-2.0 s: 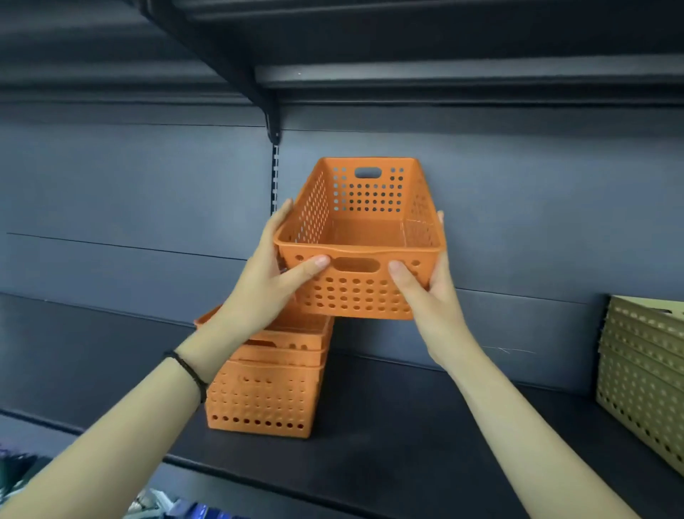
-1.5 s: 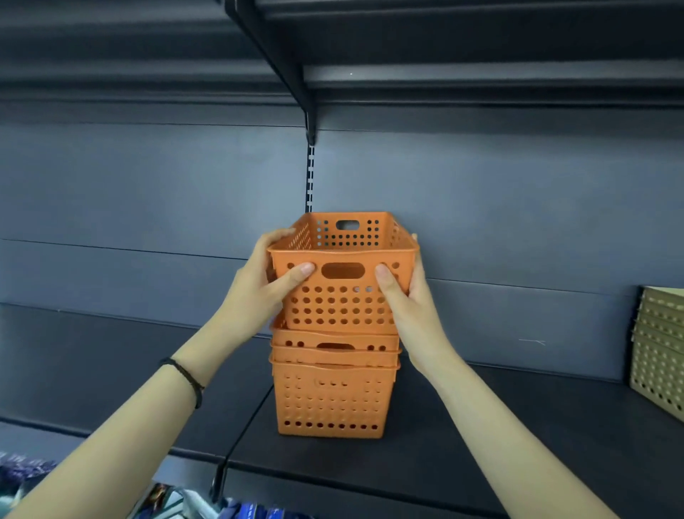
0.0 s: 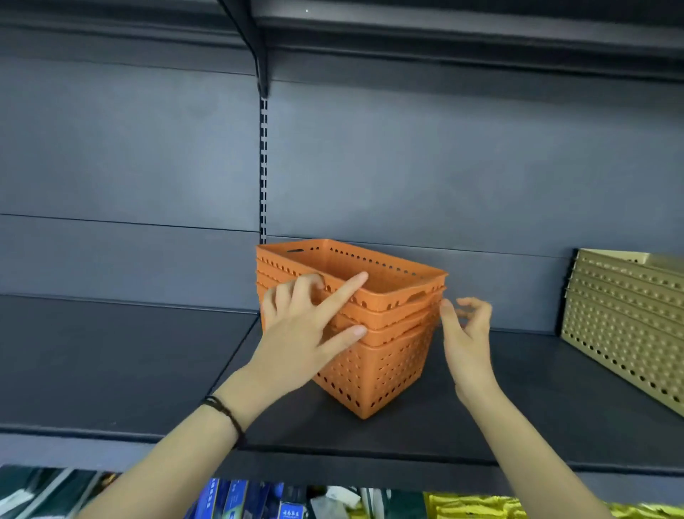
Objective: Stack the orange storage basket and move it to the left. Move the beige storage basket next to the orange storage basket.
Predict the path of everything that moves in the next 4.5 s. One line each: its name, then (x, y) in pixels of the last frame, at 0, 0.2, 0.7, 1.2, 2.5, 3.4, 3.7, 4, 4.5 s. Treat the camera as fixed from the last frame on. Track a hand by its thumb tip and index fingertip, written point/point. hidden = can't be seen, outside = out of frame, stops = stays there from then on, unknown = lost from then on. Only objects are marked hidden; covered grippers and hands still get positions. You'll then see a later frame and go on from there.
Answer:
single orange perforated basket: (351, 275) (369, 272) (385, 270) (348, 249) outside outside outside outside hidden
stack of orange perforated baskets: (353, 337) (364, 328) (381, 321) (350, 306) outside outside outside outside hidden
left hand: (360, 324)/(362, 272) (418, 317)/(427, 274) (321, 285)/(266, 268) (288, 286)/(261, 259) outside outside outside outside (186, 384)/(214, 360)
right hand: (444, 298)/(450, 299) (472, 301)/(450, 300) (459, 307)/(465, 286) (419, 272)/(433, 252) outside outside outside (18, 353)/(58, 335) (250, 426)/(290, 398)

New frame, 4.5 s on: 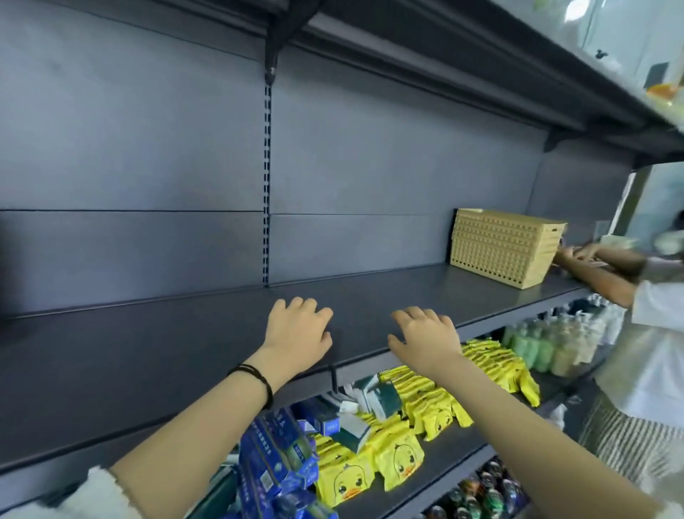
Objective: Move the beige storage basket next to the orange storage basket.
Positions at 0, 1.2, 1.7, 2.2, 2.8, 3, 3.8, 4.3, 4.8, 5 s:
stack of beige perforated baskets: (506, 247) (506, 247) (506, 247) (548, 246) (507, 251) (490, 249) (466, 248) (355, 251) (262, 283) (233, 287)
left hand: (328, 326)/(326, 310) (454, 267)/(443, 257) (543, 257)/(505, 244) (538, 252)/(510, 237) (502, 242)/(476, 239) (502, 237)/(466, 232) (473, 245)/(449, 233) (378, 254)/(325, 230) (253, 287)/(186, 261) (180, 296)/(142, 269)
right hand: (389, 333)/(394, 315) (496, 276)/(494, 265) (547, 261)/(557, 247) (544, 262)/(559, 247) (527, 274)/(527, 253) (508, 278)/(505, 256) (486, 245)/(495, 225) (398, 254)/(414, 224) (307, 280)/(335, 249) (278, 287)/(312, 253)

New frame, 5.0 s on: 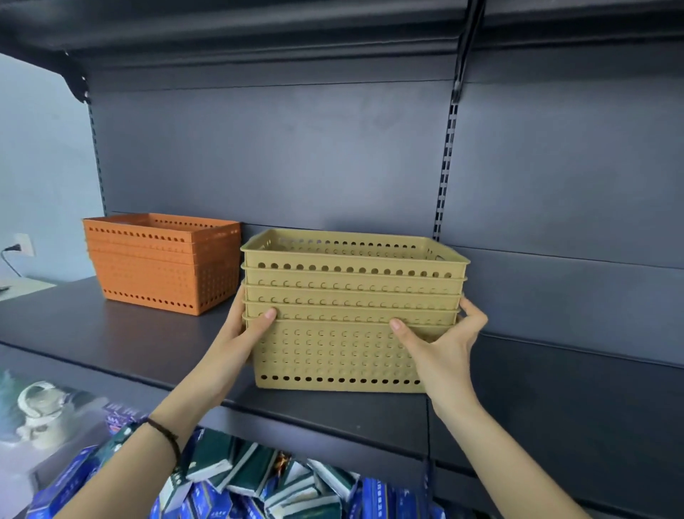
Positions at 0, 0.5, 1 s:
stack of beige perforated baskets: (354, 312) (330, 308) (310, 290)
left hand: (279, 306)/(269, 276) (223, 302)/(217, 268) (217, 281)/(191, 274)
right hand: (387, 326)/(447, 297) (337, 321)/(410, 294) (307, 299)/(369, 280)

